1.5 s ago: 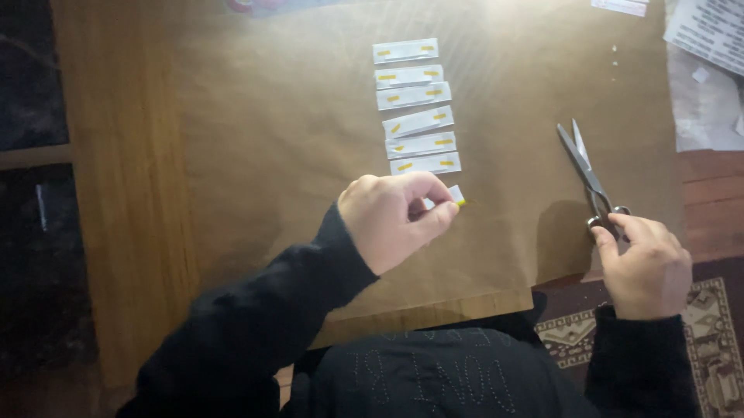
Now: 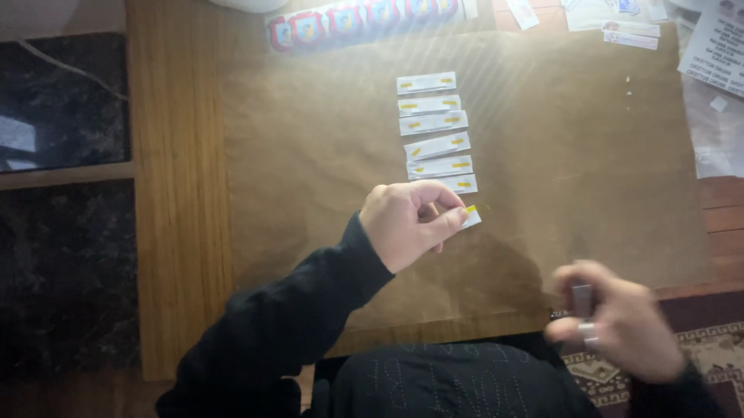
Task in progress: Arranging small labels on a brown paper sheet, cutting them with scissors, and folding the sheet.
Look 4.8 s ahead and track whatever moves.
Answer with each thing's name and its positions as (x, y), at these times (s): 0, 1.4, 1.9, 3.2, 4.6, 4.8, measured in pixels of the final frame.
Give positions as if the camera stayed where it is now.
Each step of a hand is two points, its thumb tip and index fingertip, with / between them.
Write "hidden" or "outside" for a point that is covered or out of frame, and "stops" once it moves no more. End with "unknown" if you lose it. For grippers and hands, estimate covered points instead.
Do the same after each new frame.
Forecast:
metal scissors: (582, 296) (494, 237) (568, 211) (620, 213) stops
roll of amber tape: hidden (431, 211) (431, 166) (488, 228) (675, 199) (674, 210)
small piece of yellow tape: (472, 209) hidden (453, 219) stops
left hand: (465, 213)/(458, 221) (463, 217)/(455, 222) (416, 180)/(441, 158) (467, 243)/(504, 221) (432, 273)/(418, 229) (407, 269)/(419, 221)
right hand: (548, 334)/(555, 292) (472, 290)/(507, 271) (552, 257)/(579, 217) (513, 260)/(520, 213) (626, 204)/(619, 207) (511, 228)/(514, 224)

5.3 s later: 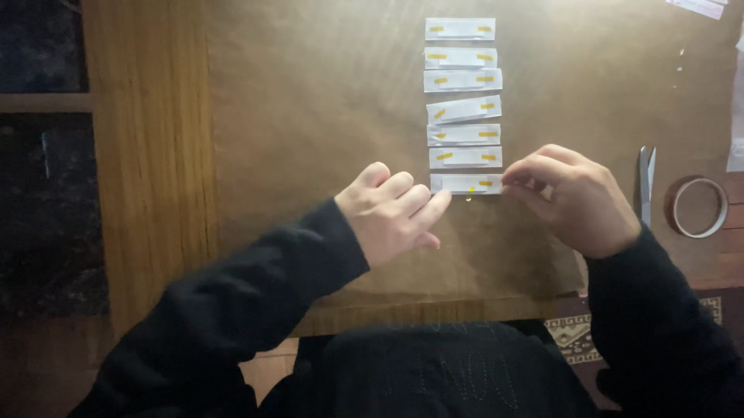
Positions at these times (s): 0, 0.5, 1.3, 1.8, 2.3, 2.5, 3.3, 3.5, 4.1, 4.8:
small piece of yellow tape: (472, 189) (471, 188) (453, 183) (442, 180) stops
left hand: (448, 236)/(442, 189) (453, 252)/(456, 190) (453, 254)/(454, 190) (456, 250)/(453, 190) (455, 245)/(454, 187) (452, 241)/(452, 190) (450, 240)/(451, 195) (452, 252)/(453, 190) stops
right hand: (509, 186)/(508, 184) (479, 192)/(486, 181) (499, 184)/(496, 170) (457, 177)/(460, 176) (451, 178)/(461, 179) (454, 178)/(461, 179) (452, 175)/(468, 172) (476, 159)/(487, 150) (447, 202)/(441, 187) (487, 194)/(468, 179)

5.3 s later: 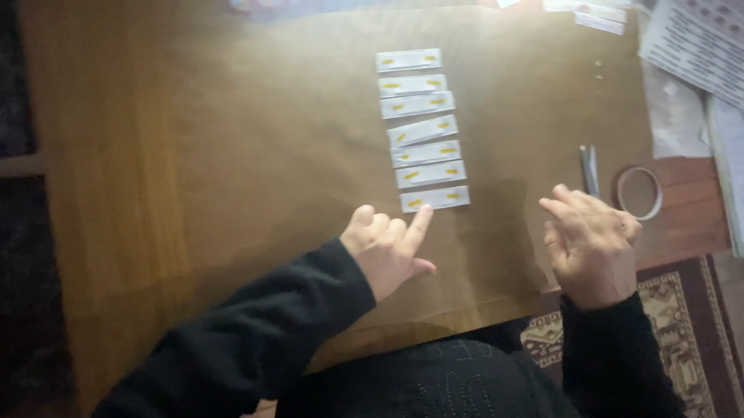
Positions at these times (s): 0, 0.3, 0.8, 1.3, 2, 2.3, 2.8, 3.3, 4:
metal scissors: (592, 188) (596, 189) (635, 182) (676, 193) hidden hidden hidden (679, 148) (679, 148)
roll of amber tape: (638, 193) (640, 191) (670, 199) (685, 199) (705, 198) stops
small printed name labels: (600, 19) (600, 19) (600, 19) (600, 19) (598, 16) outside outside stops
right hand: (554, 223)/(542, 206) (587, 224)/(594, 189) (640, 225)/(636, 188) (679, 182)/(683, 154) outside/(624, 20) outside outside (564, 160)/(556, 139) (482, 222)/(474, 187)

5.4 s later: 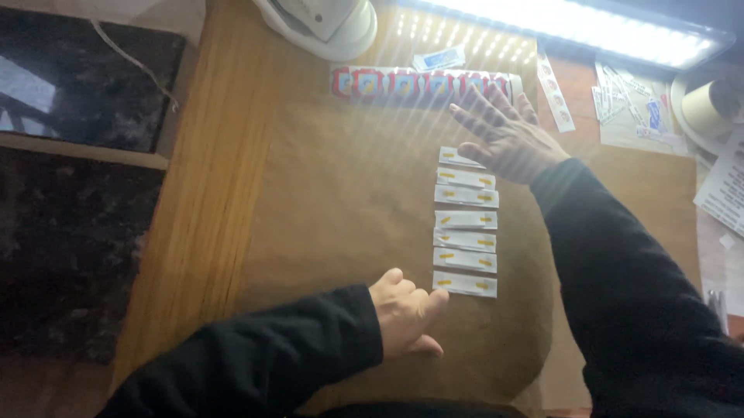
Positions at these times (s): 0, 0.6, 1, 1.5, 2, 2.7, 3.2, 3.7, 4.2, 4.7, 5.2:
strip of red and blue badges: (425, 86) (427, 85) (426, 81) (427, 82) (426, 79) (428, 69) stops
left hand: (439, 357)/(433, 298) (440, 354)/(430, 301) (443, 354)/(425, 306) (442, 353)/(427, 305) (442, 353)/(432, 301) (447, 358)/(429, 305) (443, 345)/(432, 243) (443, 344)/(428, 240) stops
right hand: (456, 144)/(449, 106) (463, 130)/(460, 96) (473, 119)/(474, 86) (463, 130)/(451, 94) (438, 128)/(431, 95) (490, 160)/(489, 112) (497, 232)/(478, 182) (491, 222)/(465, 179) (503, 251)/(477, 195) (491, 248)/(454, 197) (491, 236)/(453, 187)

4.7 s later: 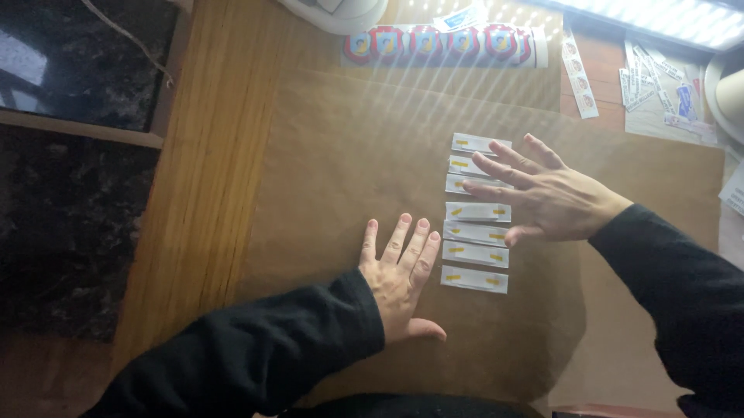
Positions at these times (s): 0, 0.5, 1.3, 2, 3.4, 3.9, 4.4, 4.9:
white label with yellow tape: (481, 144) (483, 136) (513, 63) stops
white label with yellow tape: (477, 166) (480, 157) (509, 77) (513, 78) (515, 91) stops
white label with yellow tape: (477, 185) (479, 174) (506, 92) (511, 92) (513, 101) stops
white label with yellow tape: (478, 212) (478, 212) (478, 212) (478, 212) (473, 225) (467, 151) (439, 69) (441, 65)
white label with yellow tape: (475, 233) (475, 233) (475, 233) (475, 233) (473, 245) (464, 170) (434, 86) (436, 83)
right hand: (503, 243)/(466, 188) (503, 230)/(466, 177) (522, 146)/(494, 92) (525, 147)/(497, 91) (510, 310)/(466, 250) (484, 225)/(454, 169) (458, 140)/(426, 90) (466, 135)/(436, 77)

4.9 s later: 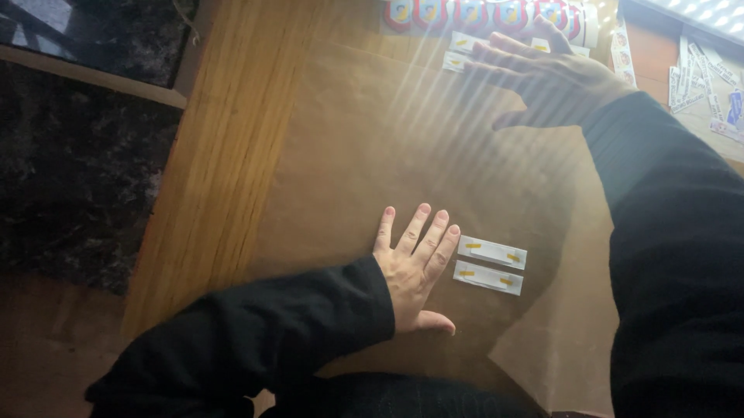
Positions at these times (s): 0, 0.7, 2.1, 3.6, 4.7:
white label with yellow tape: (481, 46) (487, 69) hidden hidden hidden
left hand: (449, 332)/(455, 229) (452, 332)/(451, 227) (448, 325)/(464, 251) (448, 321)/(465, 250) (443, 317)/(457, 230)
right hand: (498, 124)/(474, 59) (522, 314)/(504, 262) (523, 330)/(515, 280) (615, 325)/(638, 298) outside

